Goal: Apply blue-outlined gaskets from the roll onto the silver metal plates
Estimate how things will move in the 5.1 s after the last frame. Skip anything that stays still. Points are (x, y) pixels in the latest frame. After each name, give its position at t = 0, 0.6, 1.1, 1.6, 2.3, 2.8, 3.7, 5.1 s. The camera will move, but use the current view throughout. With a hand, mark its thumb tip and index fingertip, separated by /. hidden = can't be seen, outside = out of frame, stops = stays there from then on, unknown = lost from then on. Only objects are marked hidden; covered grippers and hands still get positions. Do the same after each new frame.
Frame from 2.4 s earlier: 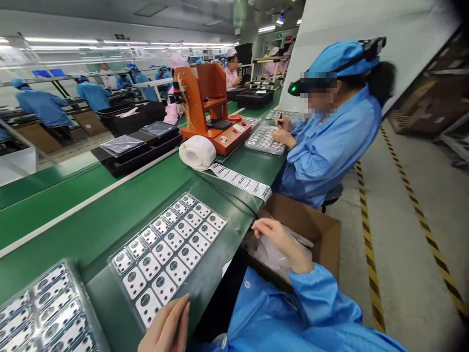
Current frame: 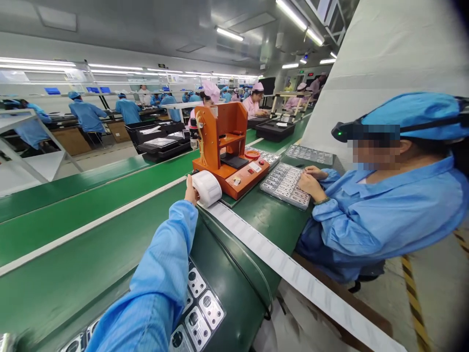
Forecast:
white backing strip with gaskets: hidden hidden (328, 347) outside outside outside outside (215, 348)

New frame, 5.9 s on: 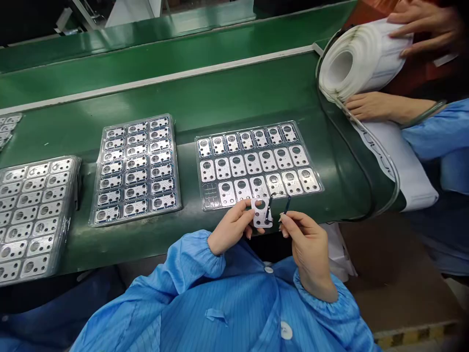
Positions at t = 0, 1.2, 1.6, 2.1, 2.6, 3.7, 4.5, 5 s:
silver metal plate with holes: (262, 213) (262, 210) (264, 210) (264, 211) (264, 211) (258, 204) stops
blue-outlined gasket: (278, 207) (264, 217) (264, 214) (264, 214) (264, 215) (259, 210) stops
right hand: (281, 217)/(282, 215) (275, 228)/(270, 227) (273, 223)/(273, 222) (273, 222)/(272, 221) (273, 222)/(271, 221) (275, 228)/(263, 216) (279, 223)/(267, 212) (280, 224)/(266, 210)

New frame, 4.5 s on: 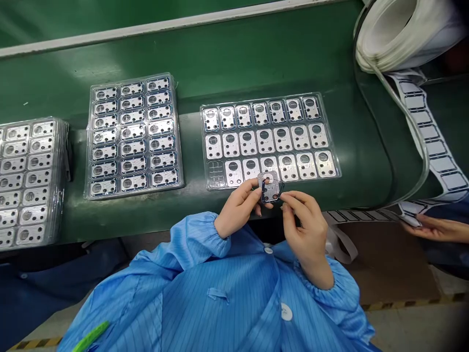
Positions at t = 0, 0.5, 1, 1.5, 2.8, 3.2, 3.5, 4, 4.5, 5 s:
silver metal plate with holes: (270, 187) (268, 187) (270, 189) (271, 190) (275, 199) (276, 199) (277, 199) (271, 208) (266, 223) (216, 174)
blue-outlined gasket: (269, 194) (267, 192) (269, 192) (271, 192) (275, 200) (276, 200) (277, 200) (271, 209) (266, 224) (216, 175)
left hand: (268, 188)/(273, 182) (267, 188)/(272, 182) (269, 189)/(273, 184) (269, 190)/(274, 184) (272, 198)/(277, 191) (271, 196)/(279, 192) (280, 209)/(278, 190) (272, 194)/(274, 200) (273, 205)/(271, 213) (212, 160)/(212, 156)
right hand: (288, 207)/(277, 195) (287, 208)/(276, 193) (293, 207)/(279, 193) (292, 200)/(282, 186) (285, 193)/(281, 197) (287, 192)/(282, 197) (286, 193)/(282, 199) (281, 200)/(277, 208) (274, 205)/(273, 219) (310, 214)/(296, 215)

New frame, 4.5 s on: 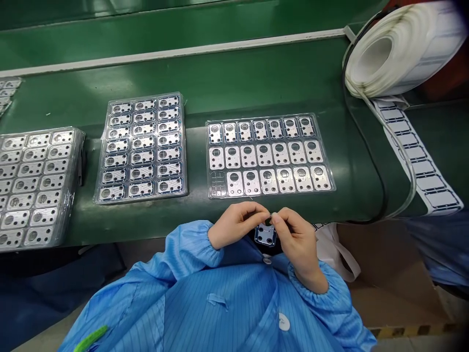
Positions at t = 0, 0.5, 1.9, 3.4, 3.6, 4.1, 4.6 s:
white backing strip with gaskets: (418, 161) (418, 161) (401, 160) (368, 226) (366, 226) (352, 228) (423, 161)
silver metal plate with holes: (265, 233) (218, 183) stops
blue-outlined gasket: (265, 234) (218, 184) stops
blue-outlined gasket: hidden hidden hidden hidden hidden (346, 261) (338, 246)
left hand: (271, 215)/(270, 222) (215, 170)/(215, 166) (306, 246)/(304, 246) (326, 245)/(332, 243) (326, 245)/(332, 243) (318, 250)/(324, 240) (300, 277)/(304, 267)
right hand: (273, 215)/(272, 229) (307, 225)/(294, 226) (328, 217)/(330, 213) (357, 257)/(350, 253) (358, 257)/(350, 257) (361, 272)/(350, 270) (344, 251)/(345, 252)

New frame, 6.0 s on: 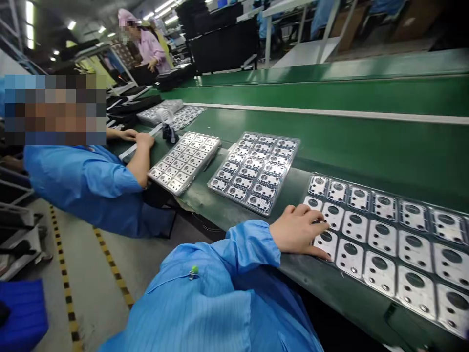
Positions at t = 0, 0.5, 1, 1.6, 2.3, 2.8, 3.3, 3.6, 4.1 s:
silver metal plate with holes: (326, 244) (350, 261) (386, 302) (395, 301) (396, 299) stops
blue-outlined gasket: hidden hidden (409, 351) (390, 312) (389, 303) stops
left hand: (332, 257)/(329, 226) (339, 250)/(348, 240) (388, 303)/(390, 286) (394, 296)/(391, 289) (397, 296)/(394, 288) (401, 297)/(397, 287) (397, 296)/(393, 286) (398, 297)/(394, 287) (393, 295)/(392, 286)

